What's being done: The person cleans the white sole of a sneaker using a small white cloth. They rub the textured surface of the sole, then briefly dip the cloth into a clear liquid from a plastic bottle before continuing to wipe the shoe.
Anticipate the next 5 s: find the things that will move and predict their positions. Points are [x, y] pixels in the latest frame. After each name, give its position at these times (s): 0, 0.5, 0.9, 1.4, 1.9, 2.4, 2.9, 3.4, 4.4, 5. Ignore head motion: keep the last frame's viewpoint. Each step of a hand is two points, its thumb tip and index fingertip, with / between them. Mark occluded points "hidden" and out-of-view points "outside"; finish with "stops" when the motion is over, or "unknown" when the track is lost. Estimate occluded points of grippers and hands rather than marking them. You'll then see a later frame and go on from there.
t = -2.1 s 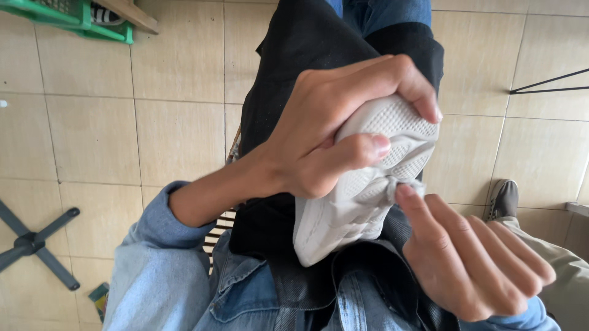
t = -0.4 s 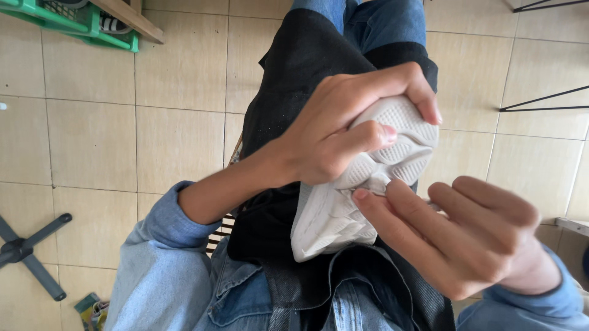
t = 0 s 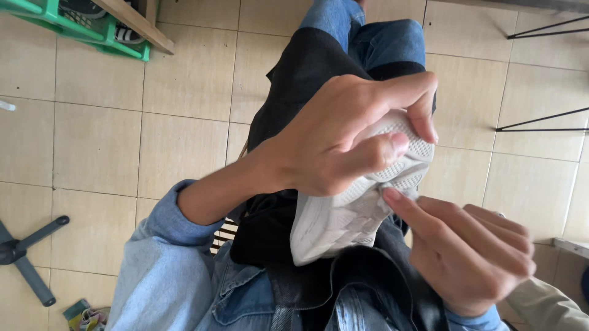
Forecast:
white sneaker: [357, 188] [360, 192] [358, 187] [360, 179] [359, 179] [359, 178] [360, 177] [365, 183] [363, 189] [365, 204]
small white cloth: [391, 196] [382, 200] [387, 187] [374, 185] [370, 187] [371, 189] [369, 185] [390, 189] [380, 197] [403, 199]
left hand: [401, 144]/[420, 141] [400, 144]/[420, 142] [393, 137]/[412, 130] [392, 125]/[409, 129] [389, 122]/[408, 123] [392, 127]/[409, 129] [391, 122]/[403, 124] [396, 129]/[411, 128] [397, 139]/[415, 135] [408, 152]/[427, 155]
right hand: [435, 189]/[393, 199] [424, 184]/[384, 197] [417, 182]/[380, 191] [411, 174]/[378, 185] [411, 176]/[374, 183] [414, 177]/[377, 188] [412, 177]/[379, 182] [434, 188]/[392, 187] [437, 196]/[392, 197] [421, 202]/[391, 201]

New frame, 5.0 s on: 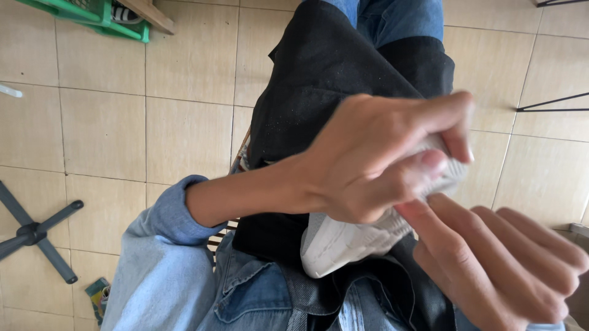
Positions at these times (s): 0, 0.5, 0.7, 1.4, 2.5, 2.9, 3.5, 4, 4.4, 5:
white sneaker: [377, 210] [370, 210] [369, 214] [361, 207] [376, 200] [379, 196] [375, 201] [368, 199] [361, 189] [361, 191]
small white cloth: [419, 197] [476, 196] [440, 199] [444, 165] [545, 169] [506, 163] [491, 152] [492, 138] [477, 129] [483, 144]
thin metal pick tool: hidden hidden hidden hidden hidden hidden [539, 146] [563, 242] [496, 147] [481, 139]
left hand: [433, 155]/[452, 152] [428, 155]/[457, 160] [436, 161]/[462, 162] [410, 137]/[438, 144] [441, 181]/[525, 152] [523, 176]/[516, 165] [507, 199]/[519, 141] [493, 197]/[513, 136] [470, 146]/[488, 119] [489, 157]/[488, 137]
right hand: [440, 200]/[405, 200] [495, 206]/[479, 207] [452, 244]/[418, 199] [468, 188]/[429, 156] [555, 157]/[547, 161] [503, 166]/[499, 143] [482, 159]/[486, 150] [482, 124]/[507, 136] [522, 155]/[515, 126] [475, 148]/[504, 141]

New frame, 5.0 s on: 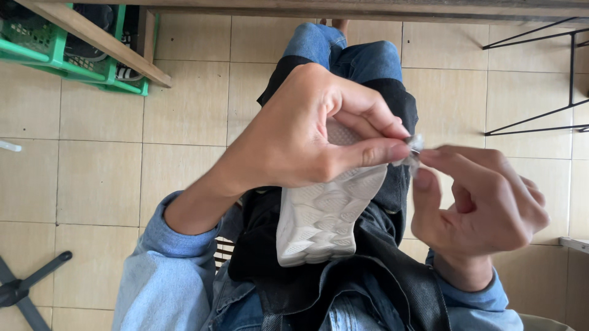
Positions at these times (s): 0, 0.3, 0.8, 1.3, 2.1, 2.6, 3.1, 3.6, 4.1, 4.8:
white sneaker: [324, 195] [324, 193] [327, 207] [334, 207] [333, 203] [336, 199] [335, 196] [340, 198] [338, 194] [337, 193]
small white cloth: [412, 154] [420, 154] [395, 199] [365, 191] [359, 190] [398, 182] [388, 180] [383, 194] [417, 198] [368, 197]
left hand: [406, 159]/[408, 147] [413, 169]/[414, 157] [371, 132]/[417, 179] [373, 122]/[414, 172] [365, 117]/[401, 162] [351, 127]/[390, 159] [347, 132]/[387, 158] [351, 141]/[396, 164] [343, 139]/[393, 165] [358, 127]/[398, 159]
right hand: [413, 159]/[434, 153] [416, 150]/[426, 161] [424, 189]/[411, 202] [375, 211]/[368, 197] [377, 196]/[371, 189] [439, 180]/[416, 188] [422, 181]/[402, 183] [420, 214]/[391, 194] [457, 180]/[433, 192] [412, 202]/[380, 186]

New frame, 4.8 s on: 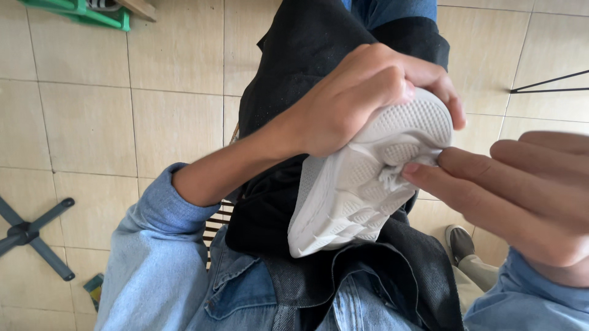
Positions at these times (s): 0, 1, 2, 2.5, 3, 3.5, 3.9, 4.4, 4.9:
white sneaker: [364, 175] [344, 177] [354, 177] [356, 175] [353, 172] [345, 171] [344, 170] [342, 170] [338, 169]
small white cloth: [398, 176] [479, 168] [465, 113] [495, 93] [475, 96] [461, 87] [465, 92] [460, 121] [455, 113]
thin metal pick tool: hidden hidden [522, 106] [552, 123] [509, 106] [484, 122] hidden hidden hidden
left hand: [409, 87]/[453, 133] [429, 138]/[500, 130] [474, 133]/[453, 124] [484, 120]/[502, 84] [476, 100]/[485, 75] [453, 109]/[468, 84] [452, 96]/[477, 87] [460, 151]/[463, 120] [465, 142]/[454, 117]
right hand: [456, 187]/[415, 162] [477, 169]/[485, 164] [462, 120]/[506, 101] [485, 114]/[484, 128] [455, 105]/[472, 92] [456, 133]/[472, 92] [475, 84]/[482, 97] [451, 116]/[461, 123] [467, 104]/[460, 129]

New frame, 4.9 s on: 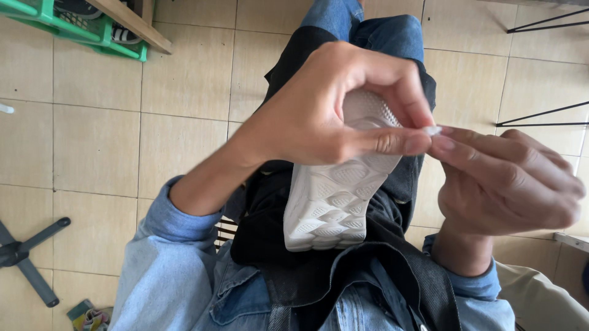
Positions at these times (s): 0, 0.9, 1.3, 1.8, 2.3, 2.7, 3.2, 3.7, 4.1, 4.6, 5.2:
white sneaker: [337, 175] [350, 186] [352, 184] [361, 181] [352, 180] [351, 184] [357, 196] [360, 193] [357, 193] [362, 195] [367, 186]
small white cloth: [431, 132] [389, 179] [390, 174] [393, 171] [373, 178] [374, 187] [405, 179] [420, 193] [411, 157] [479, 213] [413, 173]
left hand: [434, 150]/[427, 134] [418, 123]/[394, 146] [415, 114]/[393, 145] [421, 111]/[425, 139] [394, 97]/[416, 130] [395, 113]/[418, 137] [415, 124]/[424, 166] [398, 102]/[452, 155] [405, 109]/[428, 148] [402, 133]/[445, 157] [407, 121]/[427, 144]
right hand: [442, 127]/[437, 147] [418, 177]/[392, 187] [445, 175]/[394, 179] [438, 179]/[397, 178] [420, 189]/[384, 183] [426, 195]/[385, 190] [425, 215]/[395, 182] [458, 200]/[441, 189] [436, 196]/[419, 156] [495, 247]/[481, 207] [436, 210]/[423, 174]

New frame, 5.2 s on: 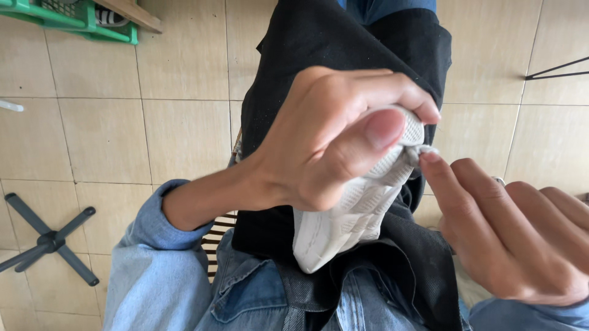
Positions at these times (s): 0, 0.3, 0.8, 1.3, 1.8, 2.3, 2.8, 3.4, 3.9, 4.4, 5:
white sneaker: [354, 189] [367, 197] [370, 188] [365, 188] [368, 192] [368, 190] [365, 185] [363, 189] [361, 185] [360, 182] [357, 186]
small white cloth: [420, 155] [417, 140] [436, 182] [412, 170] [423, 178] [408, 184] [421, 176] [415, 187] [419, 177] [413, 170] [409, 168]
right hand: [448, 199]/[432, 155] [482, 139]/[457, 163] [501, 183]/[459, 175] [478, 192]/[434, 161] [492, 185]/[436, 164] [468, 183]/[424, 163] [474, 174]/[433, 159] [467, 180]/[434, 166] [472, 167]/[433, 163] [466, 169]/[434, 164] [464, 156]/[428, 165]

